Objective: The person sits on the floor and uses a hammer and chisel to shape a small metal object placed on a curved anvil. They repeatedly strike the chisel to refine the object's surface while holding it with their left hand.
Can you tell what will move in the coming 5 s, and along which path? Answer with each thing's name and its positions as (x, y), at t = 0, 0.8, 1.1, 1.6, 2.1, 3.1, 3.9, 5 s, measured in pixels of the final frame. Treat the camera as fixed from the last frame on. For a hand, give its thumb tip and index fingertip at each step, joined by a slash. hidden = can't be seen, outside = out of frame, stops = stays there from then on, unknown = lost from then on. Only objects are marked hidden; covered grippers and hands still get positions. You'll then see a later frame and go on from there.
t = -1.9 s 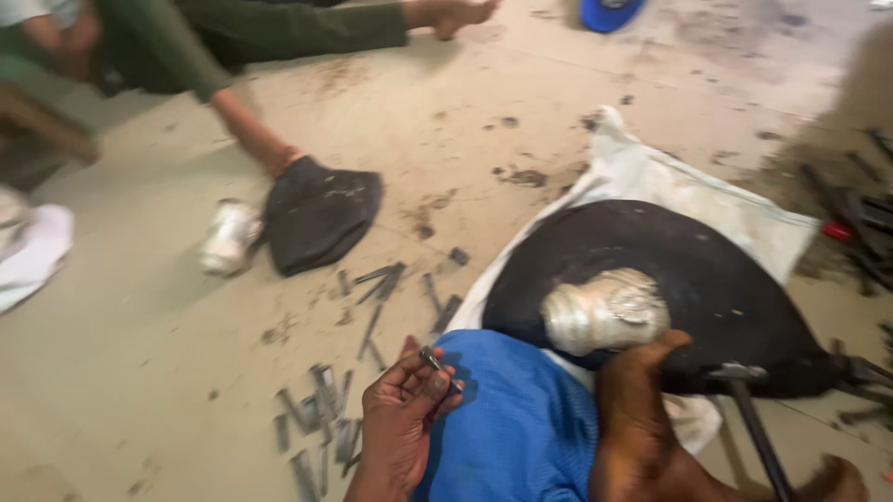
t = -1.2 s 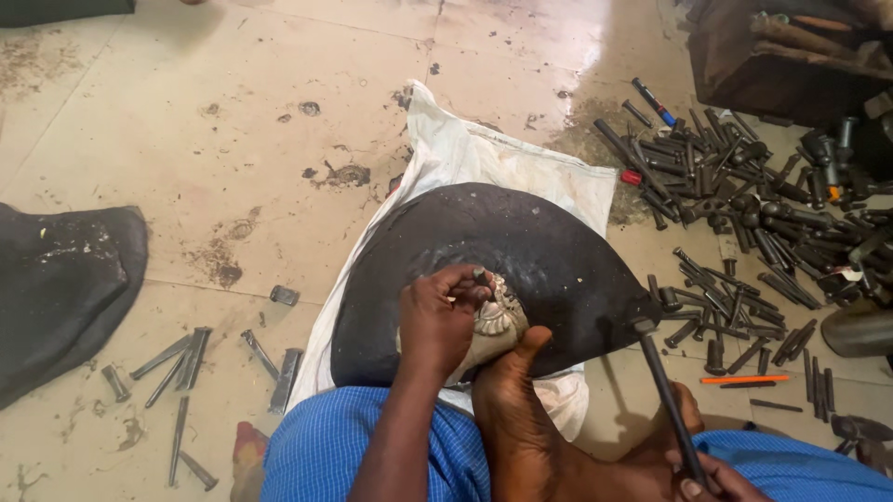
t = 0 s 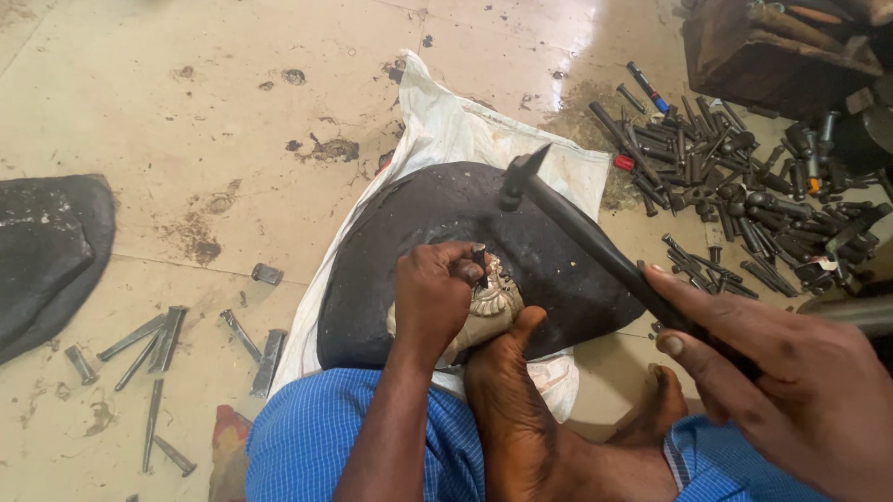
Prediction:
black-handled hammer: (603, 251) (602, 266) (633, 240) (639, 226) (597, 241) (590, 292) (606, 316) (587, 365)
small steel chisel: (479, 258) (487, 262) (472, 252) (479, 255) (483, 260) (488, 263) (494, 270) (505, 281)
left hand: (468, 266)/(485, 248) (477, 268)/(493, 253) (468, 261)/(478, 248) (469, 265)/(486, 251) (468, 268)/(487, 260) (477, 272)/(497, 256) (474, 280)/(497, 256) (520, 306)/(511, 281)
right hand: (665, 344)/(659, 272) (667, 369)/(653, 301) (695, 345)/(697, 279) (698, 334)/(709, 273) (672, 344)/(656, 278) (651, 384)/(638, 312) (647, 401)/(643, 340) (613, 436)/(618, 404)

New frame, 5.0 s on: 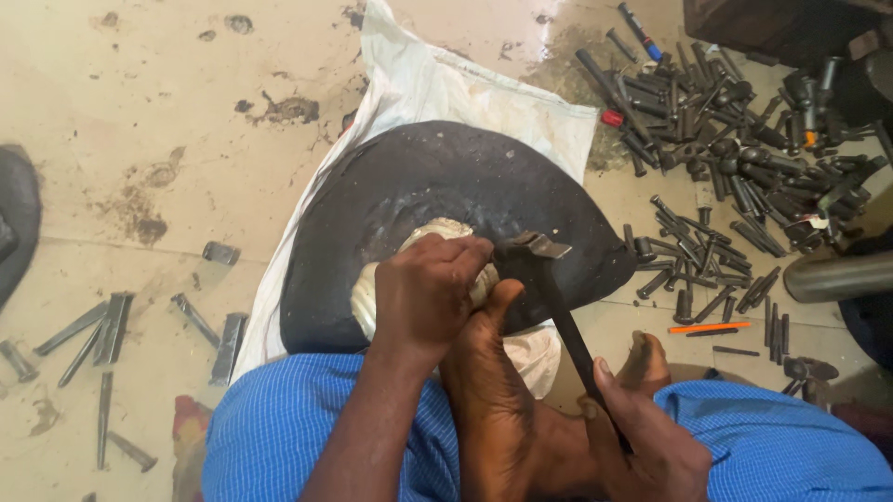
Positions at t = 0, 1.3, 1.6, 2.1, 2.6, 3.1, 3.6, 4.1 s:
black-handled hammer: (569, 335) (572, 259) (566, 250) (576, 182) (561, 210) (543, 252) (561, 263) (559, 286)
small steel chisel: (483, 251) (430, 221) (425, 221) (429, 229) (431, 229) (434, 229) (440, 235) (449, 238)
left hand: (498, 277)/(489, 251) (428, 235)/(438, 218) (423, 238)/(428, 215) (425, 240)/(430, 216) (426, 244)/(431, 221) (431, 242)/(435, 218) (437, 245)/(441, 222) (445, 249)/(446, 228)
right hand: (595, 405)/(601, 374) (606, 346)/(609, 281) (610, 340)/(604, 258) (637, 293)/(629, 214) (615, 308)/(605, 228) (594, 317)/(577, 248) (596, 341)/(585, 274) (585, 363)/(584, 311)

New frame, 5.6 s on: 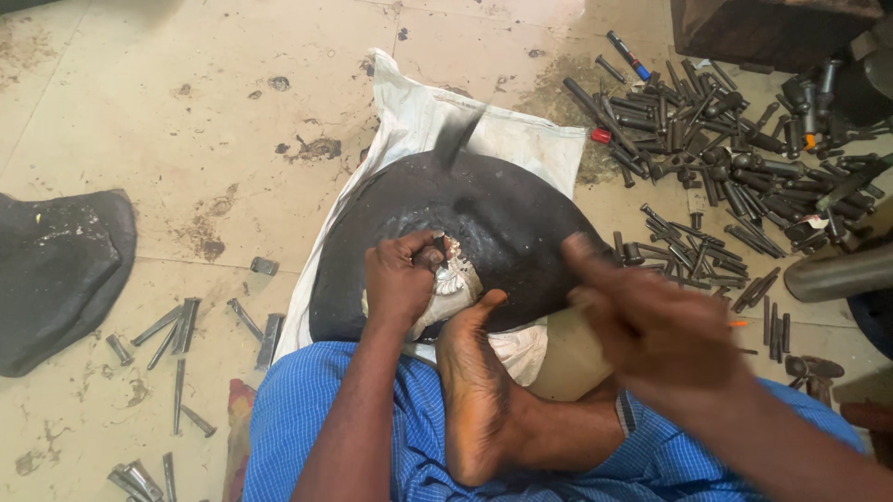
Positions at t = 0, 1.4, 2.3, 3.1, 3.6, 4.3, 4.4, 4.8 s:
black-handled hammer: (530, 216) (555, 291) (543, 339) (562, 312) (549, 258) (519, 257) (538, 223) (544, 240)
small steel chisel: (438, 243) (451, 251) (464, 263) (434, 235) (440, 237) stops
left hand: (434, 253)/(439, 235) (446, 257)/(449, 240) (445, 278)/(464, 257) (433, 248)/(441, 236) stops
right hand: (579, 304)/(572, 246) (576, 359)/(575, 314) (567, 388)/(570, 352) (572, 369)/(581, 324) (579, 329)/(580, 273) (558, 311)/(543, 257) (575, 295)/(571, 240) (577, 320)/(571, 261)

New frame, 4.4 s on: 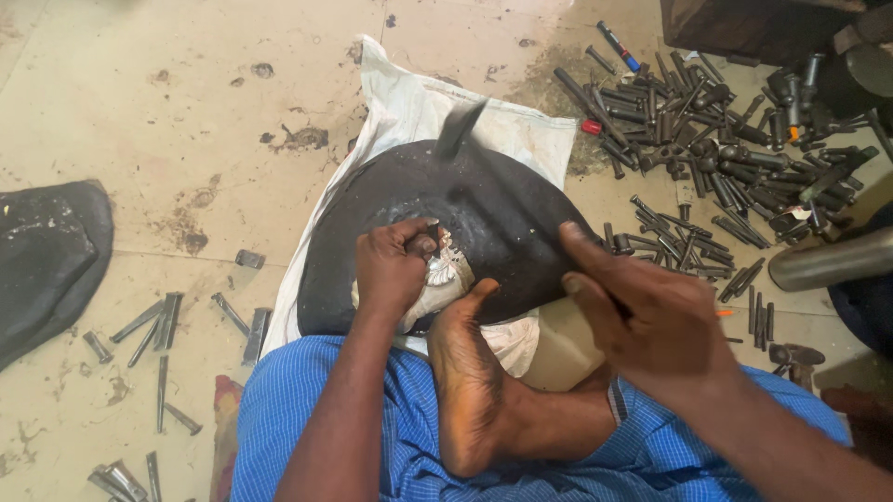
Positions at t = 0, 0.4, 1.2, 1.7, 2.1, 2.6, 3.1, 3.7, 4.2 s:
black-handled hammer: (530, 213) (536, 230) (539, 294) (545, 315) (537, 324) (542, 341) (564, 336) (561, 288) (554, 230)
small steel chisel: (433, 231) (436, 233) (443, 242) (452, 250) (455, 253) (465, 258) (381, 226) (429, 230) (432, 231)
left hand: (429, 242)/(434, 223) (429, 243)/(435, 225) (437, 250)/(442, 233) (428, 268)/(450, 239) (433, 266)/(455, 244) (447, 272)/(462, 251) (397, 233)/(407, 216) (426, 241)/(434, 229) (428, 242)/(436, 228)
right hand: (567, 285)/(563, 230) (569, 311)/(564, 251) (562, 357)/(558, 310) (561, 369)/(563, 325) (556, 376)/(559, 334) (551, 390)/(558, 355) (566, 390)/(578, 351) (578, 348)/(582, 297) (586, 310)/(595, 252)

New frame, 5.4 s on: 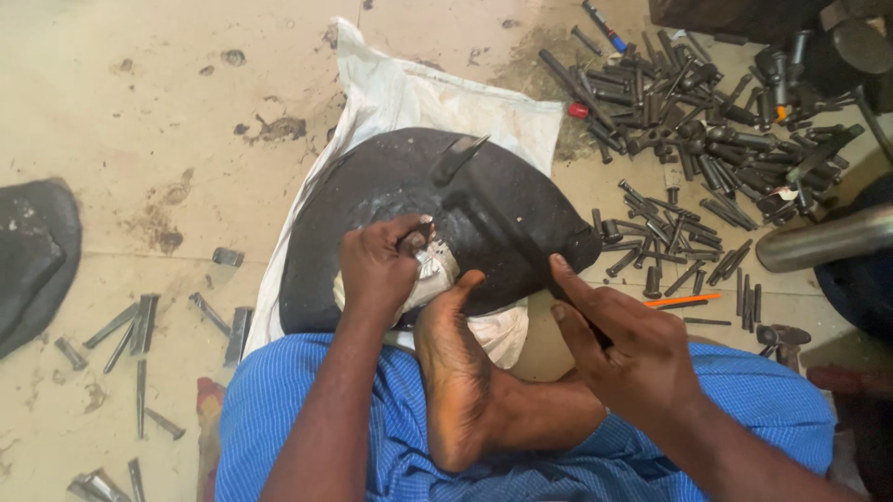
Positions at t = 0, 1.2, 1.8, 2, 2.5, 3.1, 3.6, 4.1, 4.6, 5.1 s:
black-handled hammer: (523, 244) (517, 308) (530, 324) (532, 329) (543, 300) (536, 260) (500, 248) (515, 253) (525, 278) (534, 295)
small steel chisel: (423, 227) (434, 241) (449, 247) (448, 249) (413, 222) (416, 222) (419, 225) (424, 227) (428, 233) (433, 237)
left hand: (422, 236)/(425, 218) (415, 260)/(437, 233) (429, 265)/(448, 241) (433, 262)/(448, 242) (407, 232)/(414, 217) (415, 233)/(422, 218) (415, 232)/(423, 217) (422, 234)/(425, 217) (420, 239)/(428, 223) (412, 249)/(432, 225)
right hand: (555, 315)/(549, 262) (546, 358)/(548, 315) (539, 375)/(545, 339) (539, 375)/(547, 337) (554, 357)/(563, 312) (560, 323)/(563, 272) (539, 312)/(528, 254) (552, 322)/(549, 269) (549, 343)/(547, 297) (547, 355)/(552, 311)

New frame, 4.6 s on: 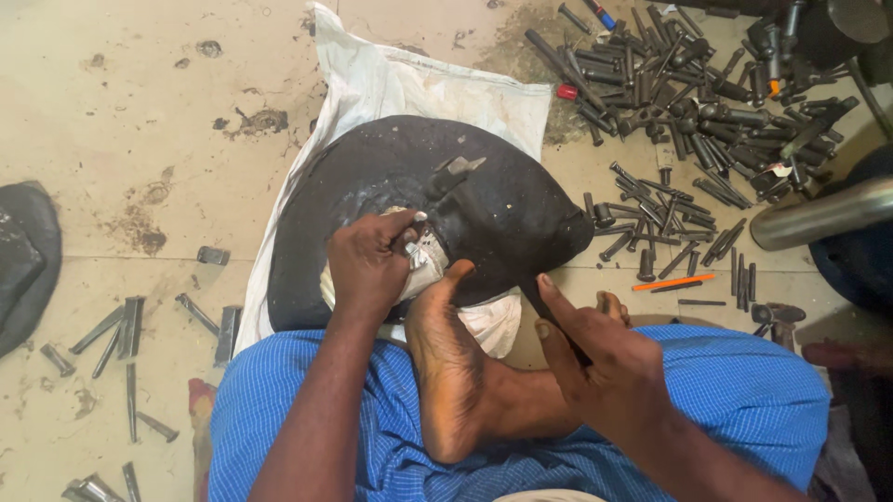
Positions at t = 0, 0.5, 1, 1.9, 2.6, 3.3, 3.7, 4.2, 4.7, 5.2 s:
black-handled hammer: (516, 265) (526, 282) (527, 301) (531, 297) (527, 245) (501, 210) (510, 225) (516, 247) (519, 277) (519, 299)
small steel chisel: (417, 223) (422, 227) (431, 234) (391, 213) (404, 211) (407, 213) (413, 216) (415, 218) (419, 224) (427, 230)
left hand: (410, 229)/(417, 213) (402, 240)/(421, 215) (407, 256)/(429, 227) (398, 222)/(404, 205) (401, 225)/(412, 212) (404, 223)/(415, 207) (408, 223)/(414, 204) (415, 227)/(417, 209) (409, 233)/(417, 213) (404, 246)/(426, 221)
right hand: (542, 330)/(539, 284) (541, 342)/(544, 298) (536, 352)/(540, 311) (541, 349)/(549, 306) (552, 309)/(554, 253) (538, 274)/(530, 215) (545, 295)/(540, 238) (545, 314)/(541, 264) (540, 335)/(538, 290) (531, 349)/(536, 307)

